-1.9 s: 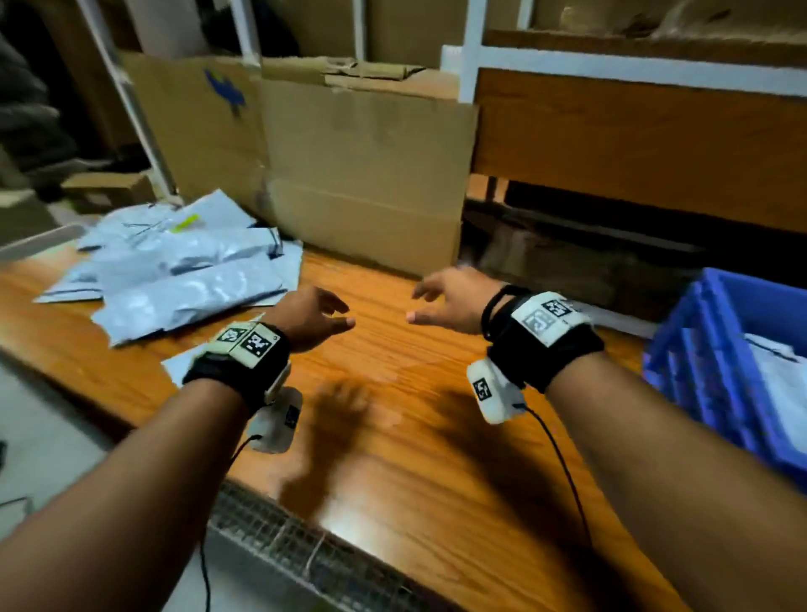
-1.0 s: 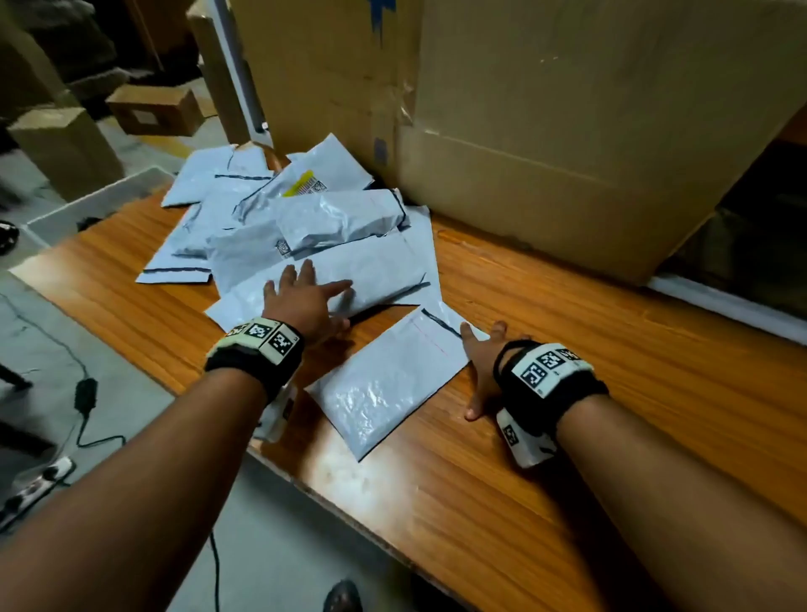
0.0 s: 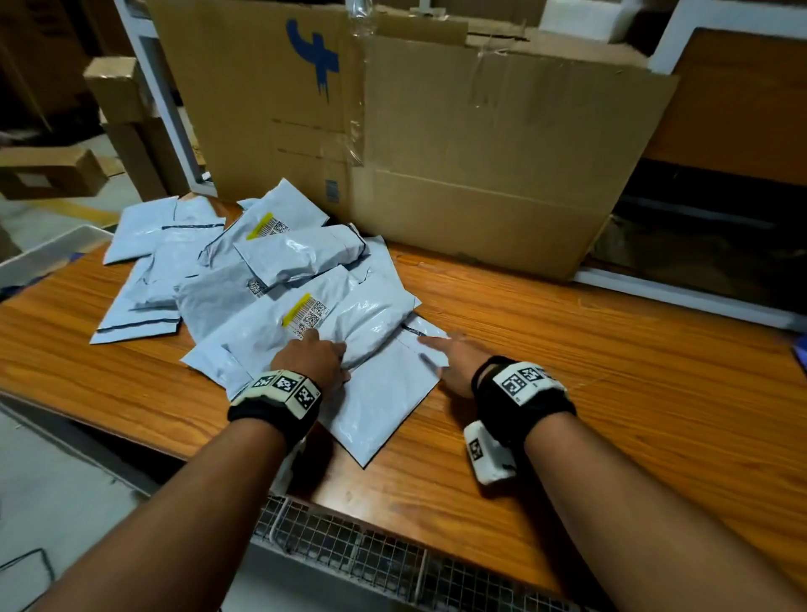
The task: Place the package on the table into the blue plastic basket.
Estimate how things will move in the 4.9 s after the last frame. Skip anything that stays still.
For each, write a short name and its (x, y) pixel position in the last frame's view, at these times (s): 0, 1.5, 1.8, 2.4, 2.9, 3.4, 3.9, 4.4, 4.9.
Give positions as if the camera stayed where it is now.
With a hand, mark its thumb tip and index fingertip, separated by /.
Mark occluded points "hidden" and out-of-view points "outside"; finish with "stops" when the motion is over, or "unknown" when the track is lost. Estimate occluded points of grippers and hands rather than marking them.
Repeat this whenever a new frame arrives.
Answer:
flat white mailer with black stripe: (388, 394) (464, 388) (467, 380) (762, 356) outside outside outside outside outside
long glossy white mailer: (359, 324) (396, 351) (401, 347) (599, 303) outside outside outside outside outside
left hand: (347, 373)/(339, 352) (398, 410)/(391, 355) (389, 392)/(394, 367) (595, 349)/(576, 326) outside outside outside outside outside
right hand: (426, 363)/(416, 332) (439, 423)/(453, 368) (452, 416)/(458, 373) (704, 373)/(703, 333) outside outside outside outside outside

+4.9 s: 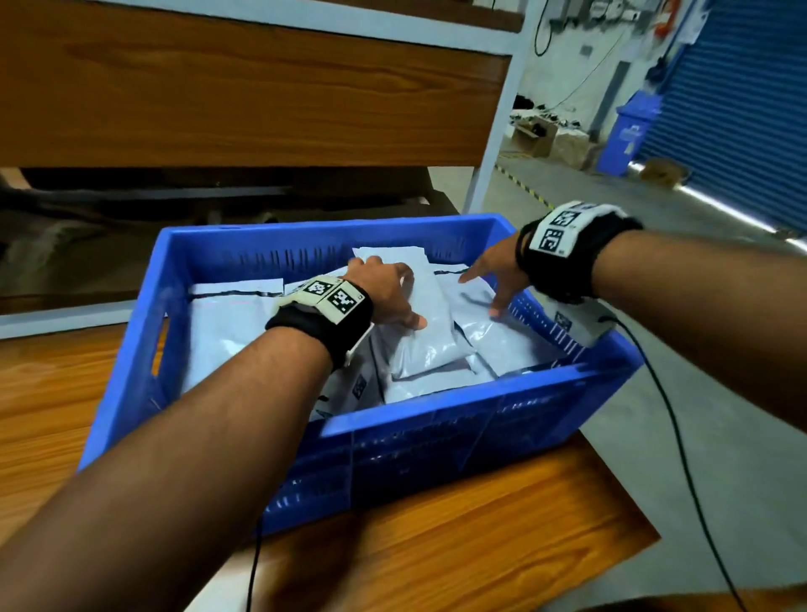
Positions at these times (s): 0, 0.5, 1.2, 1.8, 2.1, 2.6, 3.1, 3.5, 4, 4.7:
long glossy white mailer: (414, 315) (416, 323) (467, 305) (492, 311) (493, 325) (498, 335) (498, 335) (498, 335) hidden hidden
left hand: (428, 323)/(406, 284) (424, 341)/(401, 276) (396, 354)/(390, 287) (402, 355)/(390, 286) (402, 362)/(400, 284) (383, 345)/(378, 264) (387, 358)/(379, 283) (372, 352)/(359, 283) (328, 348)/(315, 295) outside
right hand: (489, 313)/(463, 273) (464, 322)/(454, 294) (474, 290)/(469, 256) (500, 296)/(488, 250) (502, 321)/(466, 266) (468, 324)/(433, 271) (474, 343)/(434, 280) (446, 327)/(413, 267) (385, 326)/(370, 272) outside

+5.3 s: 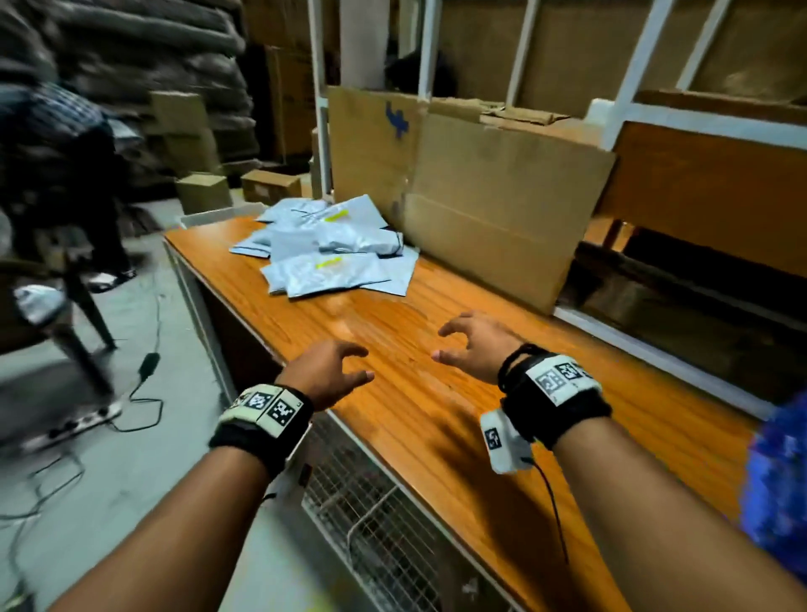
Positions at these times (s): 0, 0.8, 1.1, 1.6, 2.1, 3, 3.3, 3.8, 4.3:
white mailer with yellow label: (334, 273) (334, 273) (337, 270) (346, 288) (348, 291) (366, 315) (361, 311) (366, 305) (435, 282)
plain white mailer: (277, 275) (277, 275) (277, 275) (277, 275) (277, 275) (308, 274) (310, 275) (312, 266) (365, 243)
left hand: (374, 375)/(367, 354) (310, 290)/(310, 270) (312, 295)/(311, 272) (323, 301)/(318, 294) (324, 295)/(330, 287) (315, 297)/(328, 275) (313, 306)/(330, 281) (311, 304)/(330, 279) (368, 281)/(390, 254)
right hand: (430, 356)/(441, 337) (348, 320)/(380, 293) (352, 324)/(381, 297) (352, 322)/(383, 291) (376, 312)/(398, 261) (367, 310)/(377, 291) (336, 320)/(365, 298) (348, 327)/(364, 306) (411, 293)/(439, 272)

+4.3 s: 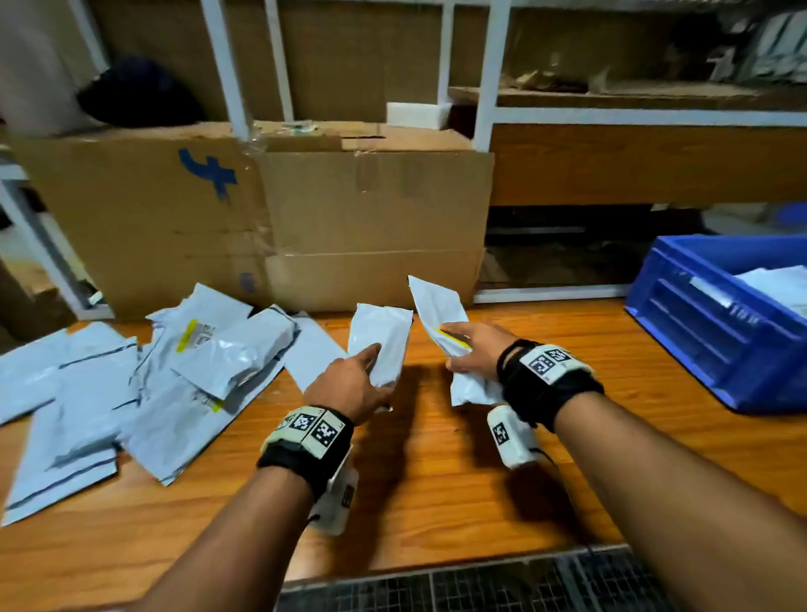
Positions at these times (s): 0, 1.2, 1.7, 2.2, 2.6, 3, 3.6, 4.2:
white mailer with yellow label: (451, 338) outside outside outside outside outside outside outside
plain white mailer: (377, 347) outside outside outside outside outside outside outside
left hand: (392, 387)/(378, 340) outside outside outside outside outside outside/(790, 273) outside
right hand: (448, 366)/(444, 326) outside outside outside outside outside outside outside

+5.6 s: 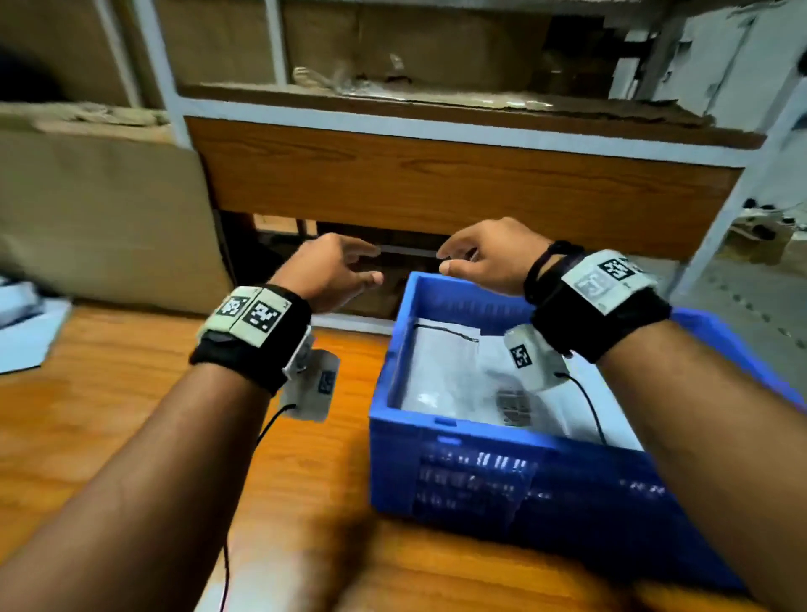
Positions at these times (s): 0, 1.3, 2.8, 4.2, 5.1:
bulky white mailer: (15, 303) (15, 303) (29, 366) (74, 356) (199, 317)
thin flat white mailer: (32, 338) (32, 338) (32, 338) (58, 339) (146, 307)
left hand: (383, 277)/(378, 253) outside outside outside (37, 308)/(77, 281)
right hand: (434, 265)/(437, 258) outside outside/(32, 358) (18, 361)/(37, 341) (99, 324)/(142, 301)

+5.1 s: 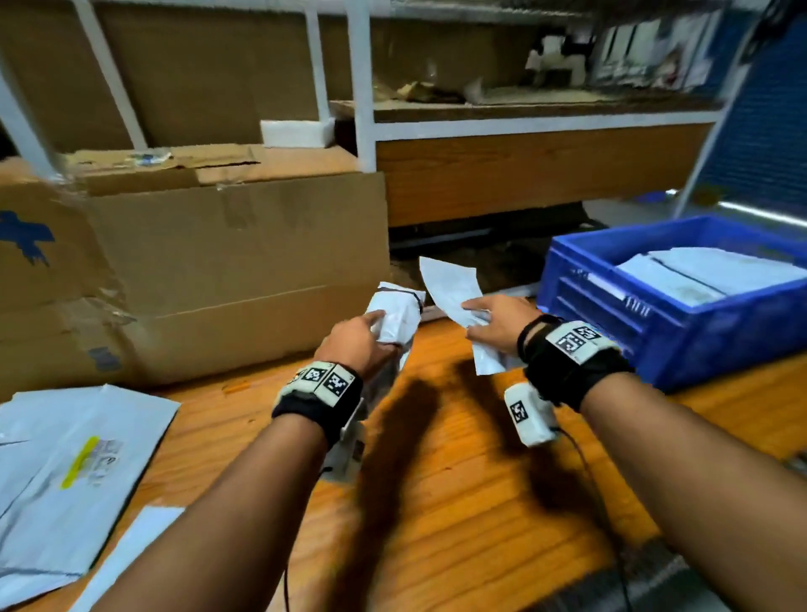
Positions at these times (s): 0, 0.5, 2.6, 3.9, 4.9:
bulky white mailer: (391, 331) (640, 262) (664, 292) (660, 302) (673, 283)
thin flat white mailer: (467, 309) (718, 249) (688, 284) stops
left hand: (408, 337)/(386, 310) (659, 262)/(613, 239) (662, 278)/(647, 275) (682, 285)/(640, 260) (682, 246)/(653, 234)
right hand: (464, 331)/(464, 305) (724, 265)/(713, 242) (708, 285)/(661, 268) (707, 259)/(661, 240) (687, 232)/(651, 220)

